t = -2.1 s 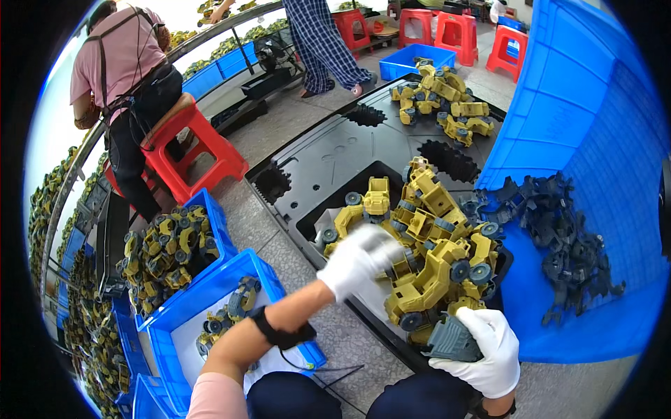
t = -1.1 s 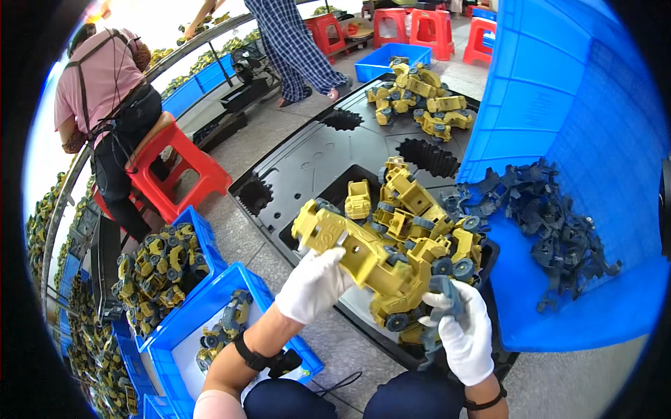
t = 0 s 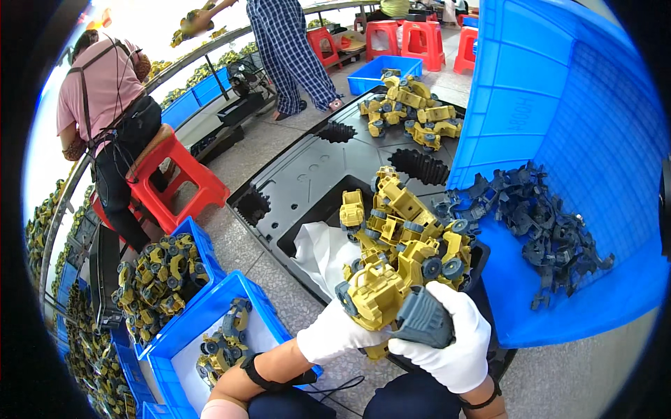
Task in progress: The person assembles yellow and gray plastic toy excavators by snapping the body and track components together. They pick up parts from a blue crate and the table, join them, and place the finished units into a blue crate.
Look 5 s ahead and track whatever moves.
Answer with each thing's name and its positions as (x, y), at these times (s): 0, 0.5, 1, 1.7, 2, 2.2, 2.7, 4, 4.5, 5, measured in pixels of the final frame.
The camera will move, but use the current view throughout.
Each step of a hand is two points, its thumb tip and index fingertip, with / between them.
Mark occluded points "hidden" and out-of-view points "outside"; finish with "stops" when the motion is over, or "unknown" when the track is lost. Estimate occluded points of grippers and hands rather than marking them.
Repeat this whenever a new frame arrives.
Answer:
yellow toy excavator chassis with gray wheels: (375, 302) (381, 304) (366, 311) (373, 302) (356, 292) (333, 278) hidden hidden hidden hidden
gray plastic excavator body shell: (423, 318) (419, 330) (399, 341) (401, 322) (390, 289) (357, 283) hidden hidden hidden hidden
yellow toy excavator chassis with gray wheels: (405, 288) (405, 288) (405, 288) (405, 288) (405, 288) (405, 288) (405, 288) (408, 285) (399, 286) (380, 299)
gray plastic excavator body shell: hidden hidden hidden hidden hidden hidden hidden (469, 310) (450, 307) (432, 309)
left hand: (396, 335)/(397, 287) (402, 315)/(386, 277) (376, 310)/(370, 282) (397, 354)/(398, 290) (363, 316)/(370, 288) (334, 301)/(346, 287) (216, 321)/(205, 305) (396, 318)/(391, 272) (388, 334)/(393, 285) (391, 319)/(399, 288)
right hand: (385, 346)/(434, 286) (387, 349)/(433, 290) (366, 359)/(414, 299) (370, 346)/(414, 281) (393, 307)/(396, 240) (354, 311)/(375, 235) (509, 244)/(530, 236) (484, 300)/(490, 266) (472, 300)/(469, 262) (405, 333)/(433, 273)

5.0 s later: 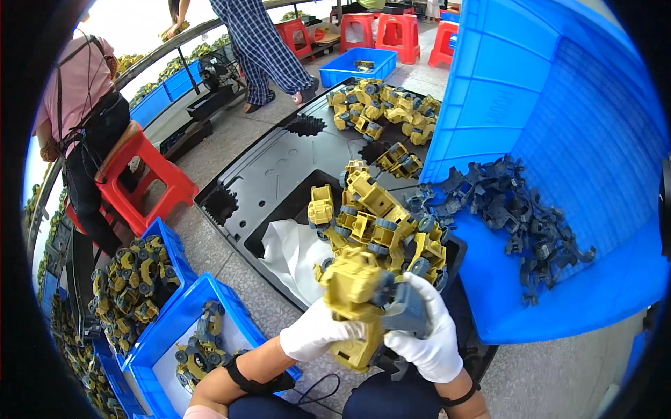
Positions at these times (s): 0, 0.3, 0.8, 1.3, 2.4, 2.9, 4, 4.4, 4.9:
yellow toy excavator chassis with gray wheels: (353, 304) (365, 298) (357, 307) (365, 306) (360, 315) (353, 301) hidden hidden hidden
gray plastic excavator body shell: (409, 312) (400, 319) (413, 316) (398, 327) (389, 340) (380, 309) hidden hidden hidden
gray plastic excavator body shell: hidden hidden hidden hidden hidden hidden (444, 206) (460, 204) (415, 266)
left hand: (366, 324)/(373, 289) (379, 328)/(376, 275) (363, 342)/(373, 282) (376, 334)/(364, 280) (378, 336)/(355, 290) (328, 311)/(338, 270) (202, 329)/(180, 305) (326, 309)/(326, 272) (425, 297)/(428, 273)
right hand: (382, 338)/(408, 274) (366, 337)/(411, 281) (377, 342)/(422, 284) (368, 351)/(406, 293) (360, 360)/(397, 301) (354, 329)/(383, 263) (453, 216)/(453, 217) (507, 235)/(500, 235) (445, 293)/(470, 263)

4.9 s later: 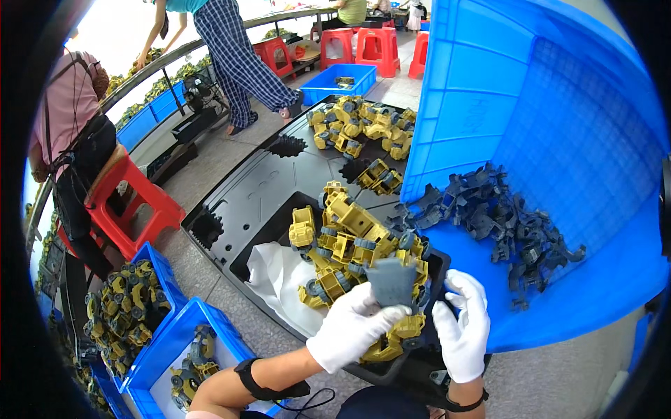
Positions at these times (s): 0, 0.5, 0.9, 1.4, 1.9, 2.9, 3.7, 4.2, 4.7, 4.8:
yellow toy excavator chassis with gray wheels: (333, 288) (333, 288) (350, 309) (330, 314) (341, 323) (353, 325) (345, 336) (350, 327) (326, 331) (260, 308)
gray plastic excavator body shell: (392, 284) (482, 324) (450, 336) (409, 335) (375, 329) (391, 348) (379, 355) (382, 346) (351, 316) (277, 307)
left hand: (404, 313)/(406, 290) (342, 280)/(343, 265) (347, 292)/(327, 267) (331, 284)/(342, 268) (345, 307)/(360, 286) (354, 357)/(363, 284) (358, 379)/(360, 303) (359, 372)/(363, 288) (320, 306)/(335, 281) (260, 303)/(274, 283)
right hand: (425, 309)/(449, 277) (474, 326)/(512, 280) (429, 340)/(471, 293) (373, 354)/(421, 295) (340, 353)/(381, 289) (357, 366)/(399, 310) (346, 377)/(388, 315) (349, 368)/(389, 295) (408, 281)/(377, 255) (433, 278)/(439, 252)

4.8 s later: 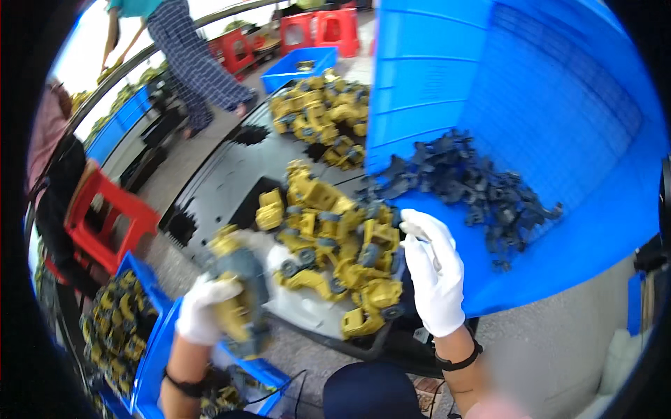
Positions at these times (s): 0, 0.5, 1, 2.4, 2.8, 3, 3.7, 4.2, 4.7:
gray plastic excavator body shell: hidden hidden (373, 193) (373, 257) (381, 216) (457, 261) hidden hidden hidden
large blue plastic tub: (503, 136) (503, 136) (503, 136) (503, 136) (503, 136) (503, 136) (534, 143) (582, 205) (608, 219)
pile of gray plastic shells: (474, 185) (474, 185) (474, 185) (474, 185) (474, 185) (474, 185) (479, 201) (508, 257) (526, 279)
left hand: (233, 288)/(246, 267) (178, 396)/(161, 370) (199, 360)/(176, 331) (388, 257)/(388, 238) (388, 227)/(398, 218) (459, 263)/(461, 262) (469, 281)/(439, 265) (463, 306)/(435, 291) (459, 323)/(450, 327)
right hand: (405, 242)/(408, 214) (436, 213)/(447, 199) (370, 208)/(376, 197) (398, 263)/(411, 249) unknown

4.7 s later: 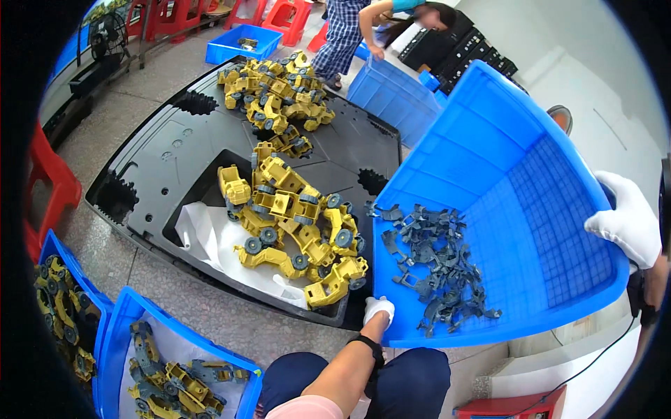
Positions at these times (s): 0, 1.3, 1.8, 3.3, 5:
large blue plastic tub: (503, 220) (494, 171) (514, 158) (517, 254) hidden
pile of gray plastic shells: (435, 260) (396, 237) (380, 235) (365, 228) (365, 228)
left hand: (381, 296)/(371, 302) (403, 277)/(427, 288) (412, 265)/(433, 266) (398, 237)/(411, 248) (368, 265)/(374, 251)
right hand: (594, 230)/(582, 190) (590, 111)/(566, 100) (636, 122)/(616, 114) (582, 297)/(581, 293) unknown

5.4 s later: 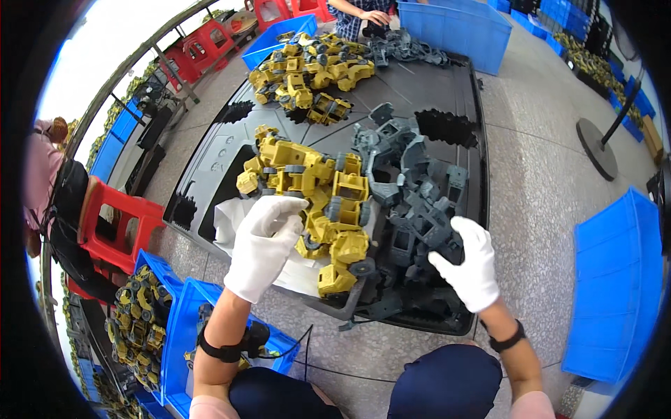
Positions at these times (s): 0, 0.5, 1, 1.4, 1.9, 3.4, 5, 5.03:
yellow toy excavator chassis with gray wheels: (344, 262) (349, 258) (330, 254) (301, 279) (328, 298) (376, 286) (358, 287) (358, 287)
gray plastic excavator body shell: (446, 249) (448, 252) (418, 275) (415, 249) (419, 255) (425, 274) (391, 316) (389, 316)
left hand: (302, 221)/(308, 206) (356, 260)/(345, 238) (349, 274)/(333, 238) (292, 245)/(325, 232) (333, 289)/(350, 237) (368, 312)/(371, 232) (381, 315)/(363, 247) (382, 315)/(361, 247)
right hand: (442, 258)/(460, 225) (440, 265)/(476, 229) (432, 269)/(432, 240) (409, 280)/(428, 221) (405, 295)/(432, 232) (388, 289)/(399, 262) (367, 336)/(400, 270) (366, 336)/(399, 270)

